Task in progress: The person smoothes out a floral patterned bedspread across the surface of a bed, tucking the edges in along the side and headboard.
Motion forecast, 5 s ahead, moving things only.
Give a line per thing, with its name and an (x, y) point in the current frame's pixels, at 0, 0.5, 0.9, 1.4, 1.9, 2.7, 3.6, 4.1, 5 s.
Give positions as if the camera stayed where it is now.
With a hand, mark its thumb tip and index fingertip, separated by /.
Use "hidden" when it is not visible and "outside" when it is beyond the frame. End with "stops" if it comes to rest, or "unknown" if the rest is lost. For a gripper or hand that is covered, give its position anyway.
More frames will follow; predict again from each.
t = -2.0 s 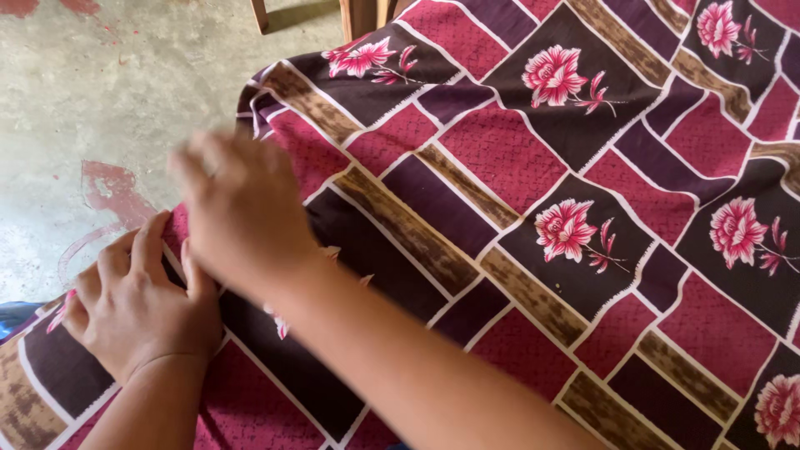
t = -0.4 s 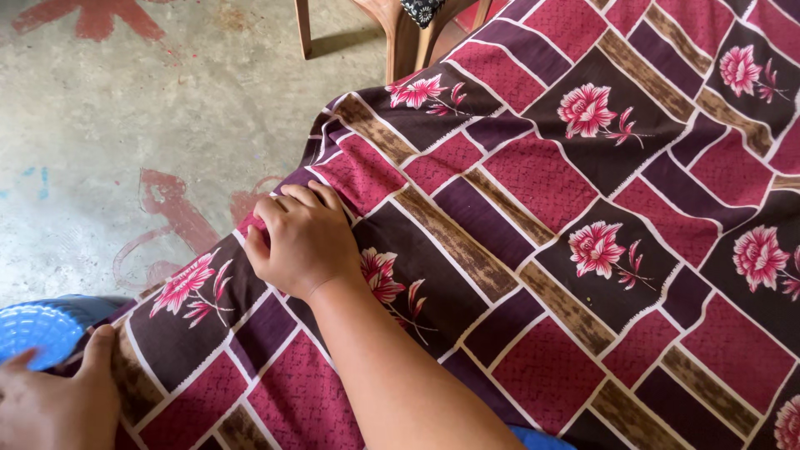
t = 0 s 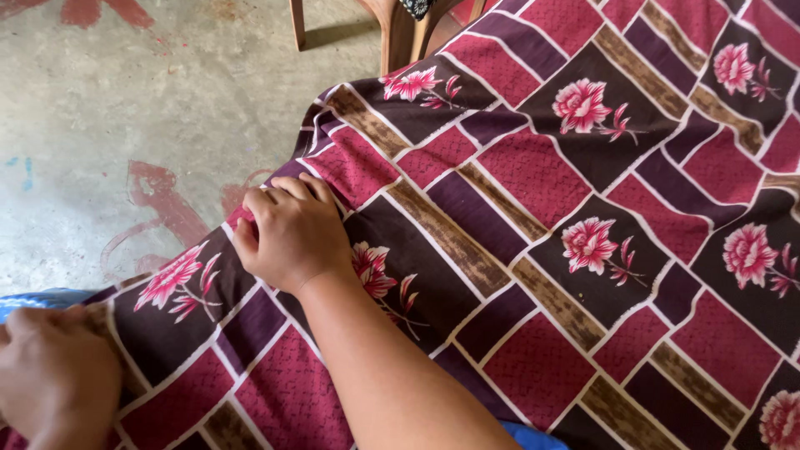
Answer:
pink and brown floral patchwork bedspread: (525, 256) (521, 251) (510, 244) (511, 236) (512, 233) (513, 234) (519, 249) (535, 257) (635, 295)
left hand: (82, 304)/(66, 329) (231, 264)/(201, 257) (234, 247)/(215, 241) (229, 250)/(213, 250) (220, 247)/(207, 247) (222, 247)/(206, 251) (225, 246)/(205, 247) (219, 255)/(201, 256) (390, 172)/(389, 158)
right hand: (242, 220)/(253, 204) (239, 228)/(252, 212) (243, 236)/(252, 224) (222, 230)/(246, 210) (218, 232)/(250, 215) (230, 223)/(241, 204) (331, 169)/(336, 142) (325, 160)/(324, 149) (421, 140)/(428, 146)

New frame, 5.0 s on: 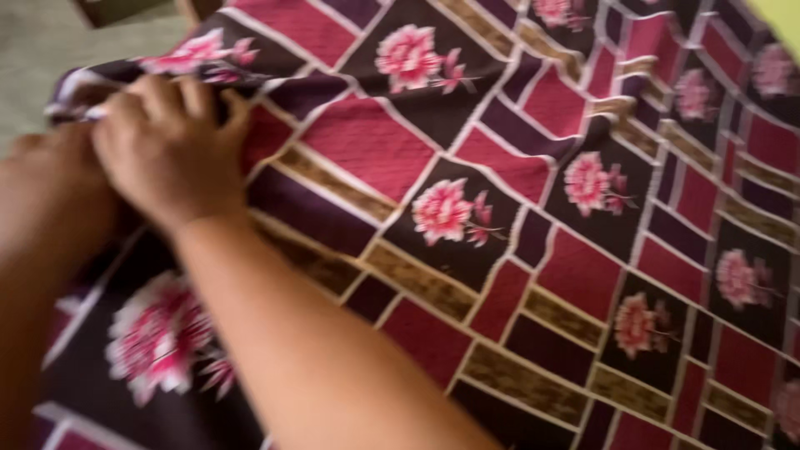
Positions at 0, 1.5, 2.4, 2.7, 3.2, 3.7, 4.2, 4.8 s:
pink and brown floral patchwork bedspread: (462, 225) (466, 175) (474, 150) (487, 129) (485, 133) (499, 110) (500, 105) (501, 80)
left hand: (120, 165)/(112, 146) (281, 29)/outside (219, 14)/(194, 10) (284, 8)/outside outside outside outside outside
right hand: (110, 113)/(130, 118) (271, 78)/(286, 43) (263, 52)/outside (273, 65)/(301, 13) (282, 49)/outside (297, 41)/outside (319, 32)/outside (316, 24)/outside

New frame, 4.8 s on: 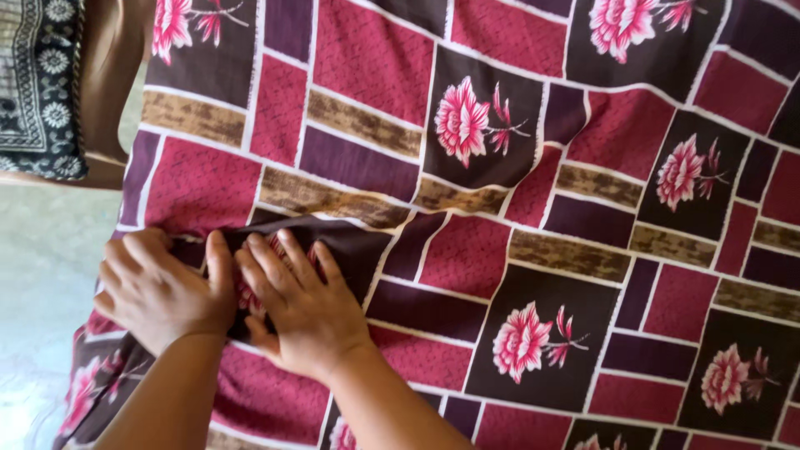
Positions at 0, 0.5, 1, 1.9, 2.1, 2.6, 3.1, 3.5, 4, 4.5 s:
pink and brown floral patchwork bedspread: (450, 238) (455, 190) (456, 169) (454, 289) (441, 296) (436, 309) (437, 308) (435, 305) (435, 305) (438, 298)
left hand: (211, 240)/(161, 260) (200, 235)/(152, 259) (209, 214)/(160, 235) (222, 225)/(159, 226) (227, 220)/(160, 207) (223, 224)/(178, 217) (187, 226)/(133, 210) (187, 231)/(168, 238) (150, 199)/(133, 204) (129, 231)/(110, 223)
right hand: (249, 319)/(245, 255) (241, 311)/(228, 242) (251, 291)/(238, 231) (257, 312)/(281, 255) (261, 308)/(288, 249) (258, 309)/(283, 249) stops

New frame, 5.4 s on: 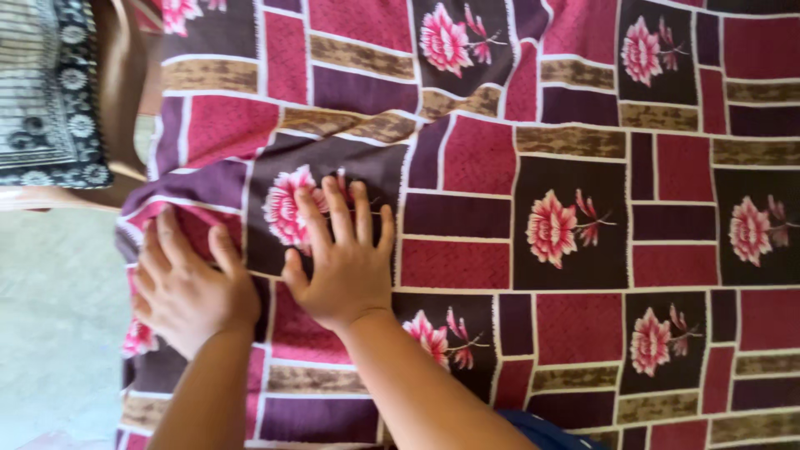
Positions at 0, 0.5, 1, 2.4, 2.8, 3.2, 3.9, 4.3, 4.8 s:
pink and brown floral patchwork bedspread: (462, 225) (464, 222) (457, 210) (460, 202) (470, 217) (470, 208) (470, 202) (486, 200) (488, 185)
left hand: (219, 229)/(158, 210) (230, 230)/(167, 206) (229, 230)/(177, 203) (218, 225)/(139, 212) (160, 203)/(157, 233) (155, 198)/(161, 246) (235, 161)/(192, 115) (241, 130)/(227, 128) (208, 124)/(207, 126)
right hand: (292, 252)/(303, 188) (193, 170)/(185, 129) (185, 155)/(173, 141) (237, 215)/(220, 171) (294, 270)/(289, 203) (292, 275)/(286, 208) (292, 269)/(287, 202) (287, 268)/(284, 198) (309, 228)/(314, 175)

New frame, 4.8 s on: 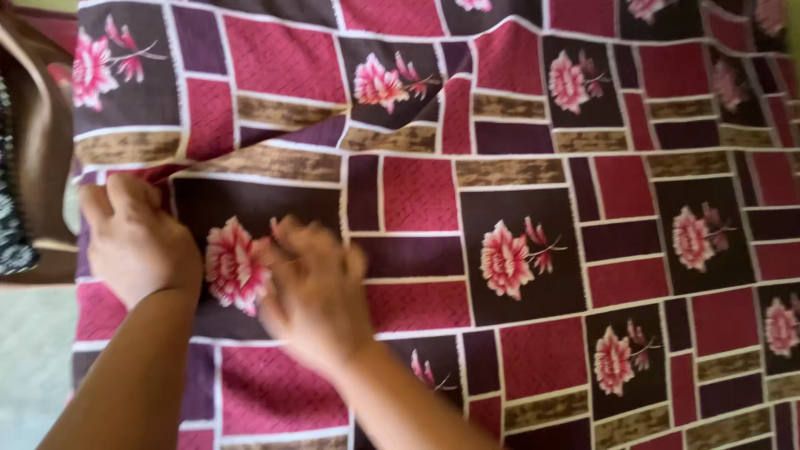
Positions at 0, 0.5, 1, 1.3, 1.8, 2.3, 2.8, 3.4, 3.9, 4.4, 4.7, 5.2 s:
pink and brown floral patchwork bedspread: (431, 231) (434, 239) (424, 235) (428, 232) (422, 233) (420, 227) (421, 226) (420, 218) (424, 199) (424, 196) (423, 182) (415, 163)
left hand: (152, 203)/(149, 205) (136, 176)/(88, 185) (96, 133)/(66, 134) (103, 117)/(69, 115) (131, 132)/(66, 134) (90, 115)/(63, 146) (82, 118)/(48, 130) (209, 141)/(209, 134) (214, 135)/(209, 134) (212, 127)/(197, 125) (171, 82)/(108, 44) (159, 75)/(143, 80)
right hand: (259, 294)/(261, 241) (265, 264)/(263, 211) (269, 263)/(264, 209) (265, 264)/(260, 207) (264, 261)/(260, 207) (263, 258)/(258, 201) (264, 254)/(261, 199) (260, 254)/(265, 197) (272, 136)/(270, 105) (269, 125)/(264, 109) (231, 116)/(237, 84) (244, 76)/(242, 61)

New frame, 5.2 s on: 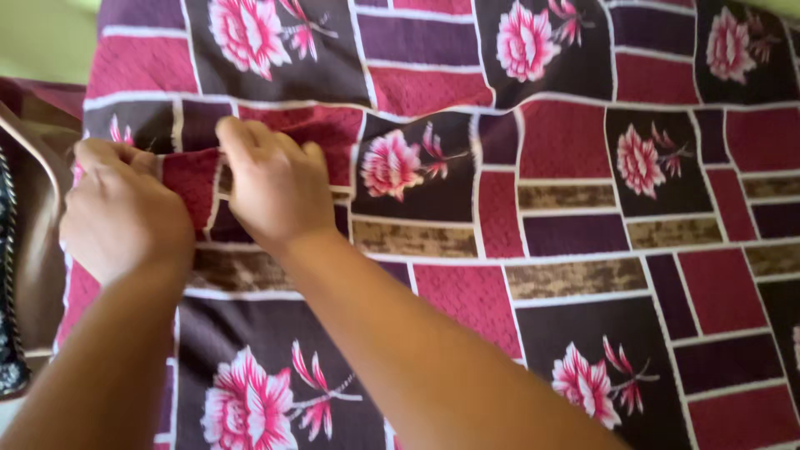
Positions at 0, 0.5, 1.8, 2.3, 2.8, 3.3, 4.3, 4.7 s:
pink and brown floral patchwork bedspread: (444, 238) (443, 217) (407, 205) (369, 198) (363, 193) (364, 177) (397, 179) (414, 183)
left hand: (138, 156)/(119, 163) (154, 157)/(132, 159) (143, 170)/(147, 167) (173, 162)/(123, 128) (198, 175)/(116, 108) (202, 193)/(82, 90) (238, 203)/(145, 156) (227, 205)/(123, 162)
right hand: (236, 151)/(231, 135) (215, 142)/(227, 119) (238, 121)/(238, 115) (198, 125)/(179, 54) (146, 82)/(154, 42) (168, 87)/(171, 69) (142, 112)/(151, 107) (144, 124)/(181, 105)

